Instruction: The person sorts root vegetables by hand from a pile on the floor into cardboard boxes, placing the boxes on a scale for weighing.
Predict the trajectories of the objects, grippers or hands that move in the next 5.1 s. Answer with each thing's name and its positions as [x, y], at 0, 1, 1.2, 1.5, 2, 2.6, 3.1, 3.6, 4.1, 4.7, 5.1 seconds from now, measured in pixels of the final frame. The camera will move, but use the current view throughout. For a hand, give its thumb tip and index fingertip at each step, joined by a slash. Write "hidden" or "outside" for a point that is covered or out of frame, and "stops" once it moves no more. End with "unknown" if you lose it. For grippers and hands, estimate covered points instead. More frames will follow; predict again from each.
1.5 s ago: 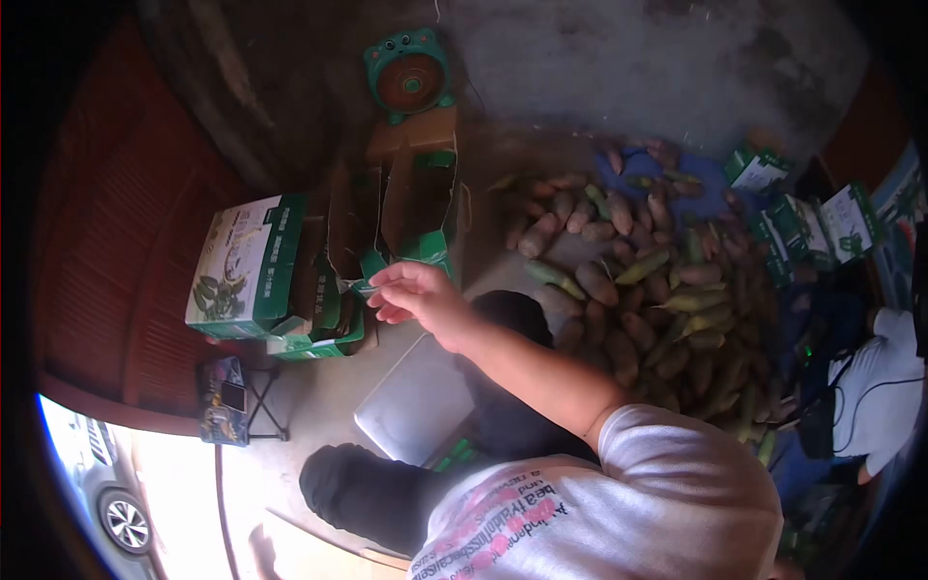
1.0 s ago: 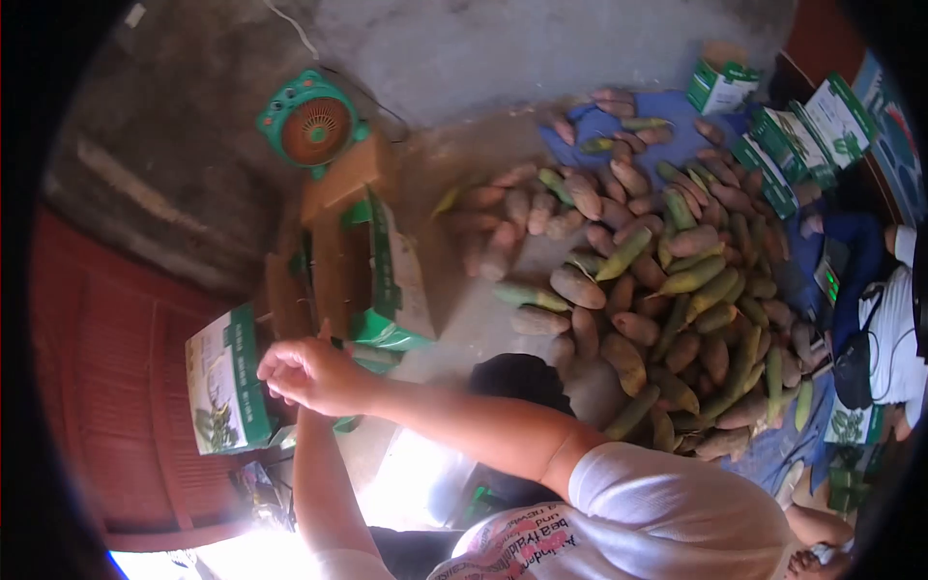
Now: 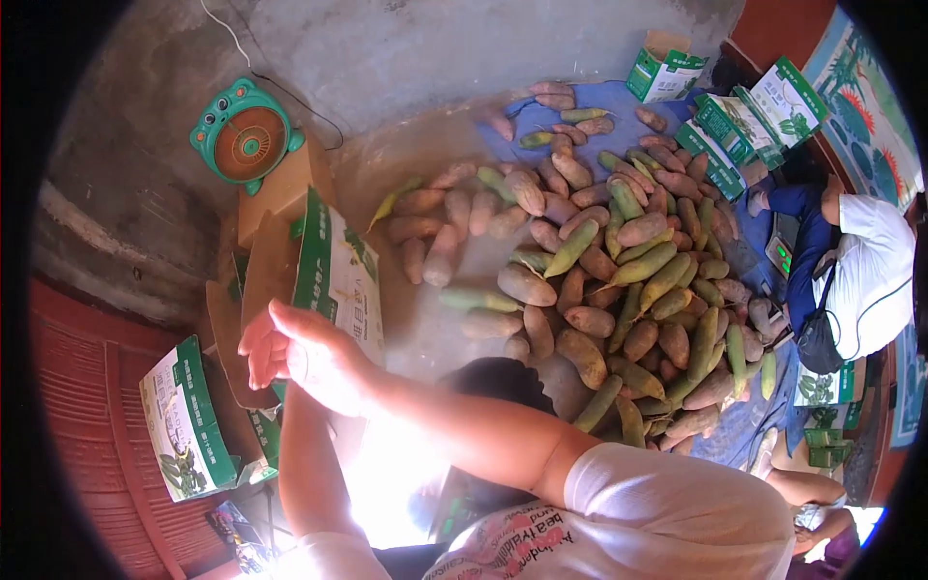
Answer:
green and white cardboard box: [315, 283] [320, 464] [328, 478] [340, 490] [337, 493] [350, 523] [352, 517] [365, 526] stops
large pinkish sweet potato: hidden hidden hidden hidden hidden hidden hidden hidden [621, 406] [621, 406] [623, 355]
left hand: [306, 320]/[299, 311] [312, 565]/[307, 553] outside/[340, 570] outside outside outside outside outside outside outside/[260, 577] outside
right hand: [280, 300]/[252, 353] [322, 452]/[323, 450] [299, 454]/[268, 440] [236, 453]/[189, 374] [385, 529]/[353, 514] [394, 521]/[385, 521] [407, 532]/[407, 531] [465, 454]/[449, 458] [558, 375]/[549, 346] [612, 304]/[634, 265] [615, 333]/[612, 327]

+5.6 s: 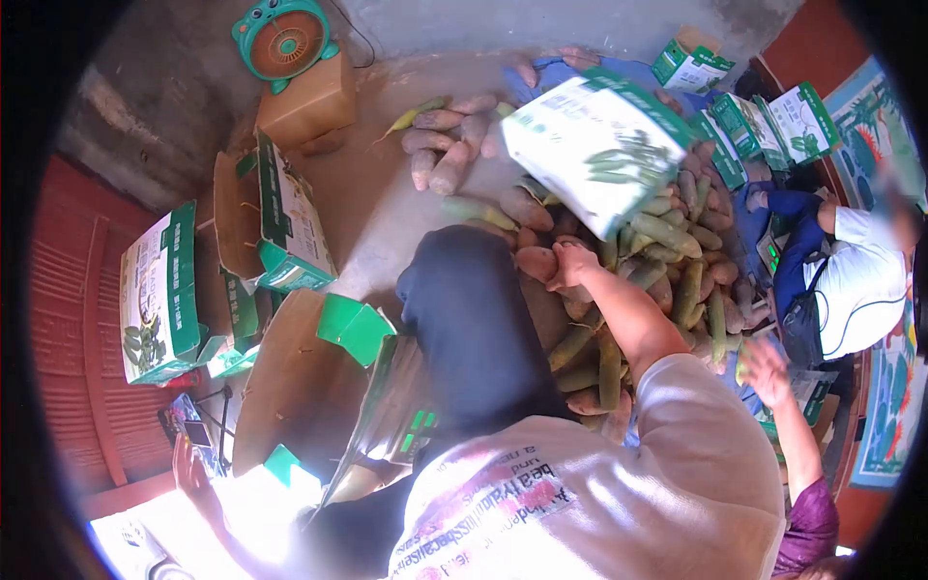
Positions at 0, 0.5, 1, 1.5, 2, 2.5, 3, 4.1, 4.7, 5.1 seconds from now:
green and white cardboard box: [597, 148] [597, 148] [597, 148] [597, 148] [597, 148] [597, 148] [597, 148] [541, 149] [386, 132] [333, 163]
large pinkish sweet potato: [548, 267] [442, 233] [219, 309] [263, 447] [280, 450] hidden hidden hidden hidden hidden
left hand: [196, 458]/[182, 437] [237, 436]/[212, 399] [176, 434]/[151, 405] [202, 431]/[184, 400] [242, 441]/[240, 430] [243, 437]/[246, 432] [234, 438]/[232, 419] [218, 405]/[213, 381] [217, 419]/[212, 398] [208, 427]/[200, 407]
right hand: [552, 289]/[560, 249] [514, 209]/[525, 152] [257, 354]/[221, 279] [319, 437]/[278, 401] [347, 422]/[322, 398] [375, 426]/[366, 422] [276, 397]/[256, 382] [605, 141]/[609, 134] [399, 56]/[409, 46] [299, 106]/[304, 96]

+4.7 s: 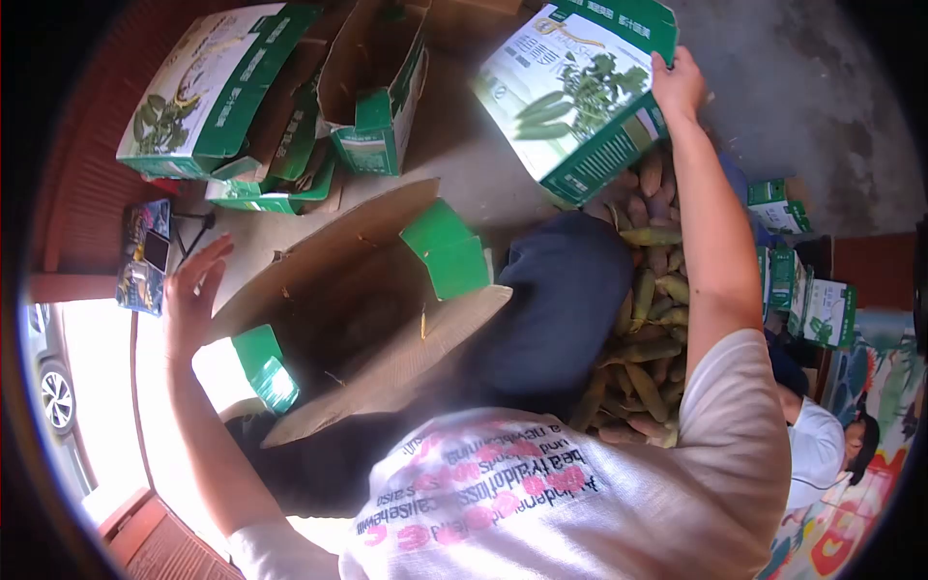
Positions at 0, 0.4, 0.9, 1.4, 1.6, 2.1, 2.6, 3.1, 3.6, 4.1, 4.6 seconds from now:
green and white cardboard box: [577, 94] [513, 79] [443, 87] [451, 124] stops
green radish: hidden hidden hidden hidden hidden hidden hidden hidden [690, 139] [301, 310] hidden
left hand: [219, 265]/[226, 236] [205, 272]/[208, 241] [220, 289]/[223, 257] [212, 272]/[229, 252] [197, 264]/[224, 250] [185, 263]/[187, 226] [184, 271]/[183, 242] [195, 275]/[198, 243] [240, 299]/[232, 271] [242, 296]/[240, 285] [240, 300]/[239, 290]
right hand: [654, 55]/[665, 55] [536, 8]/[546, 5] [431, 117]/[426, 99] [606, 252]/[601, 244] [560, 344]/[558, 340] [595, 367]/[591, 346] [560, 370]/[559, 360] [588, 311]/[589, 299] [736, 147]/[731, 126] [333, 331]/[316, 296] [319, 328]/[293, 312]

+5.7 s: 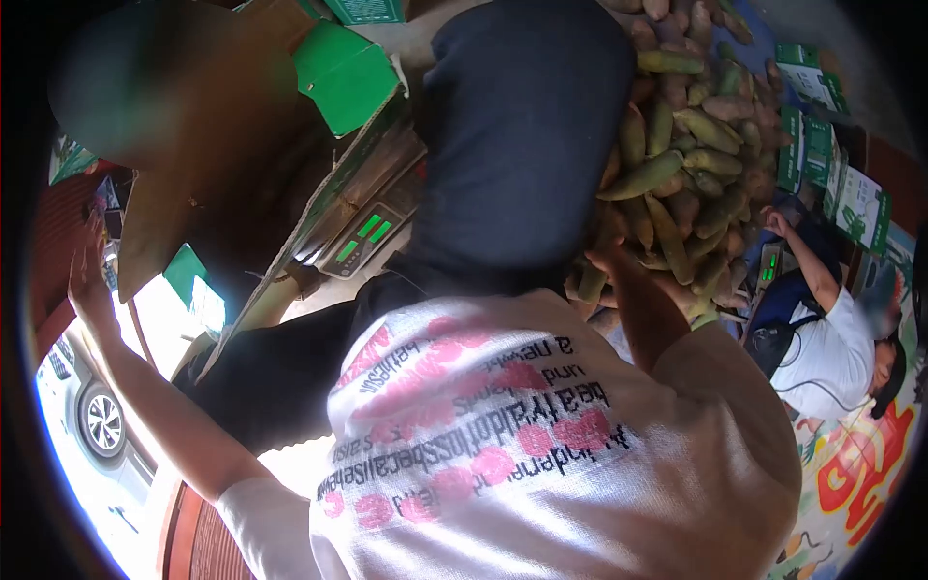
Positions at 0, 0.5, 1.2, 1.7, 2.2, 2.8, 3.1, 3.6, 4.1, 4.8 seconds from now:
green radish: [594, 268] [640, 210] [195, 171] [300, 162] [333, 173] stops
green radish: [642, 177] [642, 177] [642, 177] [642, 177] [642, 177] [642, 177] [642, 177] [652, 173] [723, 55] [254, 166]
left hand: [90, 244]/[92, 223] [92, 227]/[95, 202] [135, 255]/[133, 238] [132, 262]/[130, 250] [134, 261]/[134, 238] [61, 275]/[69, 237] [67, 287]/[72, 261] [64, 313]/[57, 288] [74, 264]/[75, 231] [131, 256]/[132, 236]
right hand: [588, 249]/[615, 223] [617, 192]/[642, 164] [184, 232]/[159, 171] [289, 168]/[271, 153] unknown

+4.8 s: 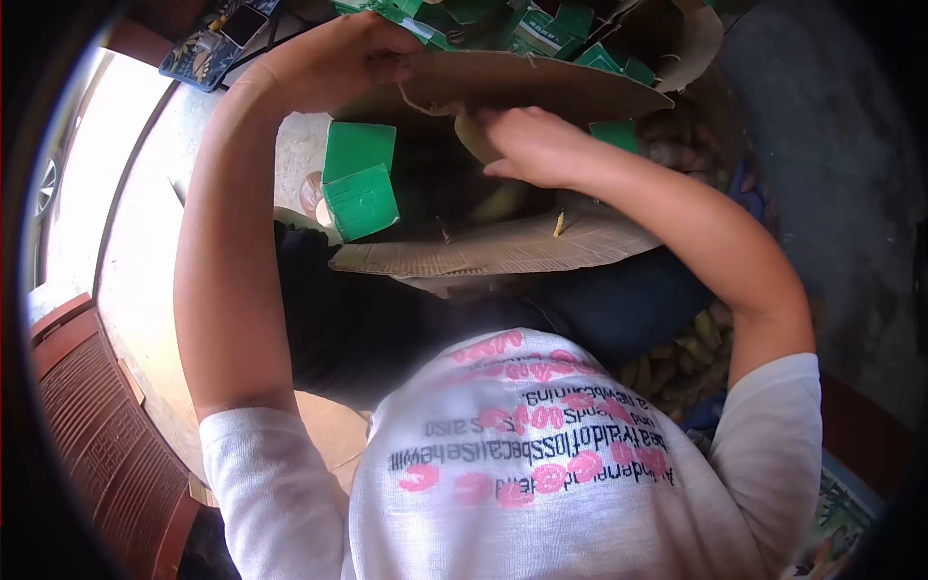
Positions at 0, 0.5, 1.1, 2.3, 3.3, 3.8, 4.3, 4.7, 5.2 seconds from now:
small brownish sweet potato: hidden hidden hidden [652, 381] [467, 120] hidden hidden hidden hidden
green radish: hidden hidden hidden hidden hidden [644, 356] [644, 356] [639, 349] [670, 343]
left hand: [404, 74]/[412, 61] [403, 66]/[416, 48] outside outside [433, 64]/[434, 49] outside/[358, 8] outside outside outside
right hand: [493, 167]/[499, 133] [772, 150]/[771, 124] [571, 372]/[570, 367] [636, 375]/[654, 377] [493, 170]/[465, 143] [755, 285]/[761, 276] [618, 373]/[641, 368] [620, 360]/[637, 366] [668, 344]/[681, 340]

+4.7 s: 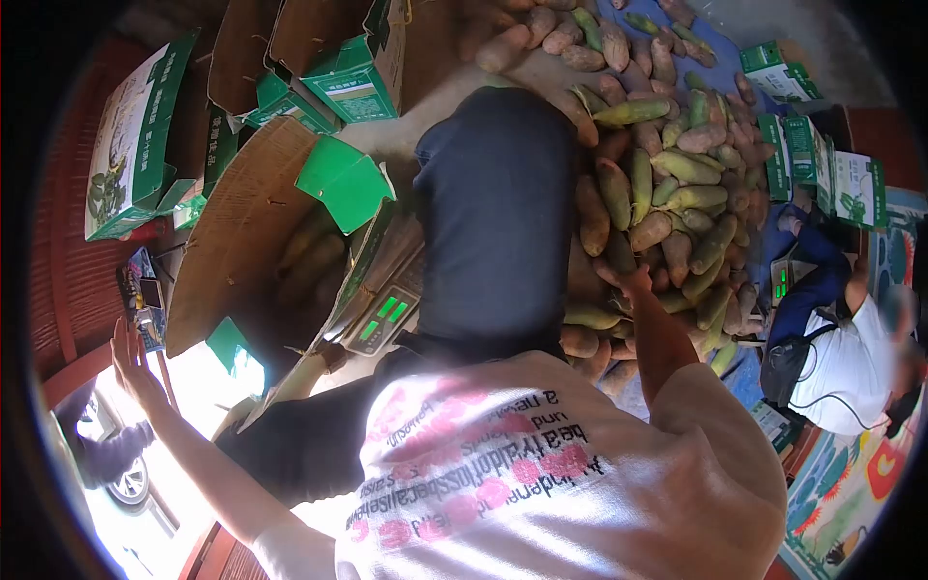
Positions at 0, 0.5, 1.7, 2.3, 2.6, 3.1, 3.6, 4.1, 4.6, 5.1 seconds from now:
green radish: [619, 254] [635, 231] [246, 133] [287, 290] [322, 309] stops
left hand: [110, 345]/[117, 324] [109, 328]/[118, 305] [178, 308]/[170, 289] [176, 311]/[170, 300] [178, 310]/[173, 298] [127, 306]/[126, 277] [124, 314]/[112, 286] [80, 392]/[69, 365] [116, 308]/[111, 281] [133, 342]/[130, 320]
right hand: [617, 273]/[644, 263] [640, 229]/[655, 211] [247, 21]/outside [254, 270]/[252, 245] [251, 155]/[242, 132] [484, 9]/[475, 4] [483, 9]/[475, 2] [466, 11]/outside [462, 14]/[444, 6] [654, 166]/[653, 155]

